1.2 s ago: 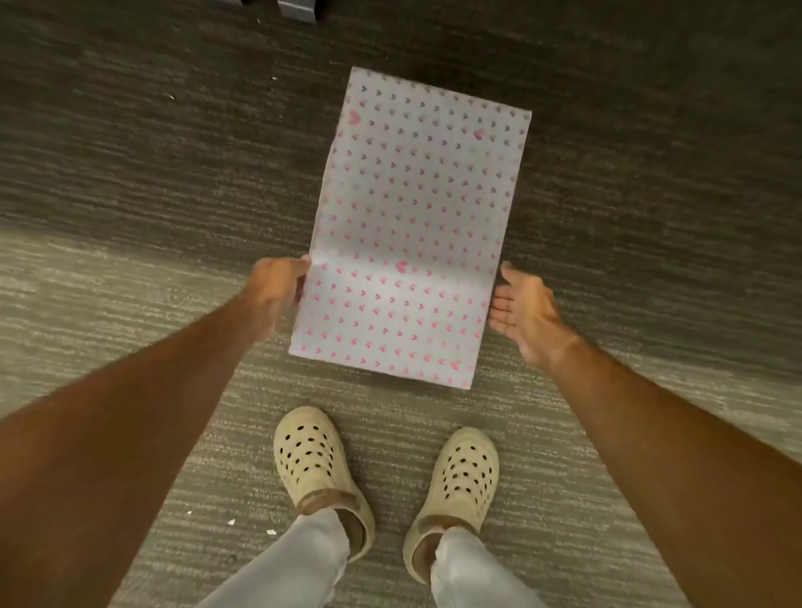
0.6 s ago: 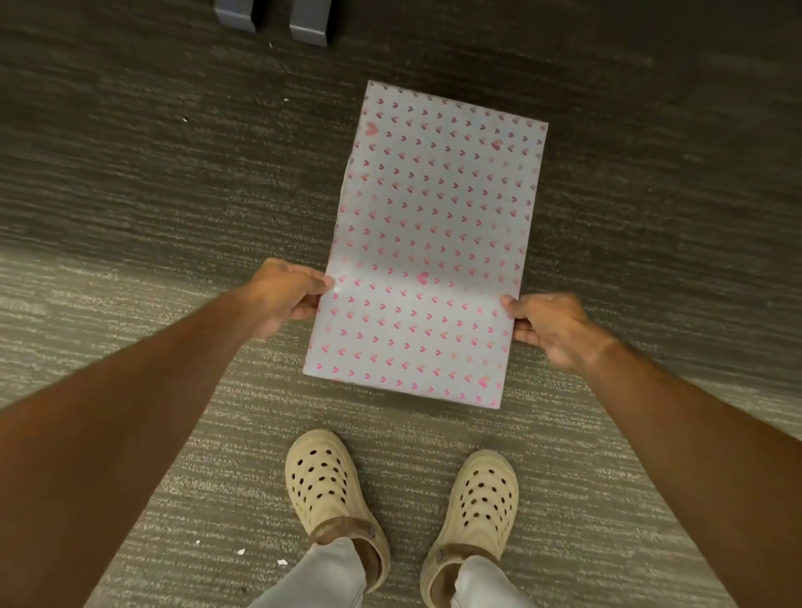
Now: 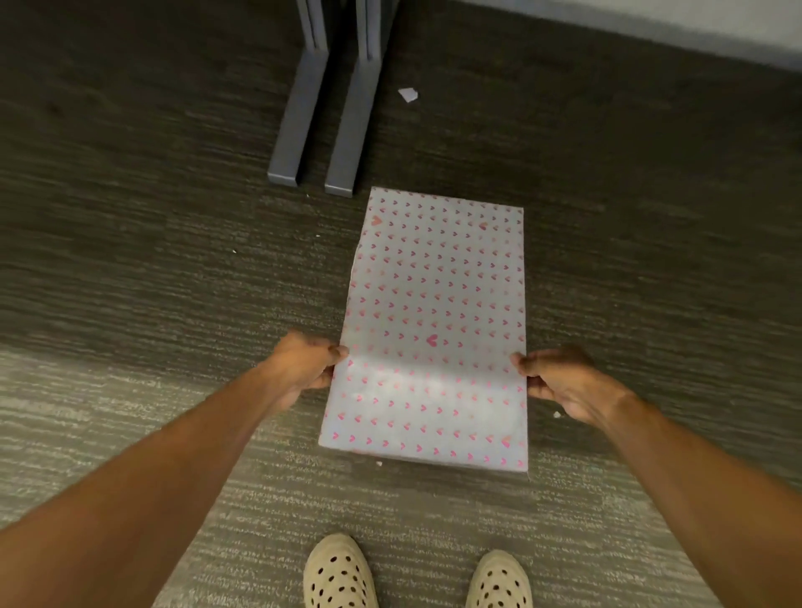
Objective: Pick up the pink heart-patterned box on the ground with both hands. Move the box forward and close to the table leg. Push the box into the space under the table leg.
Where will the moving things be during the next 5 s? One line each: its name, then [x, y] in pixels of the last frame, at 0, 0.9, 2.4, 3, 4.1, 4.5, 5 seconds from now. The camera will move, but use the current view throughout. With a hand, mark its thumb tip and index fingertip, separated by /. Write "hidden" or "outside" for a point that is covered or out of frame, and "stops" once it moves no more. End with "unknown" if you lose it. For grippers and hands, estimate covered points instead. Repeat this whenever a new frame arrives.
pink heart-patterned box: [435, 328] [454, 198] [450, 159] [451, 155] [449, 158] [445, 154] [433, 132]
left hand: [345, 353]/[347, 354] [383, 211]/[381, 215] [388, 170]/[382, 175] [411, 199]/[394, 144] [385, 166]/[388, 165] [377, 159]/[384, 152] [368, 118]/[374, 113]
right hand: [508, 361]/[509, 360] [514, 219]/[517, 218] [504, 176]/[503, 183] [480, 192]/[515, 153] [504, 176]/[506, 180] [498, 171]/[502, 172] [488, 138]/[491, 139]

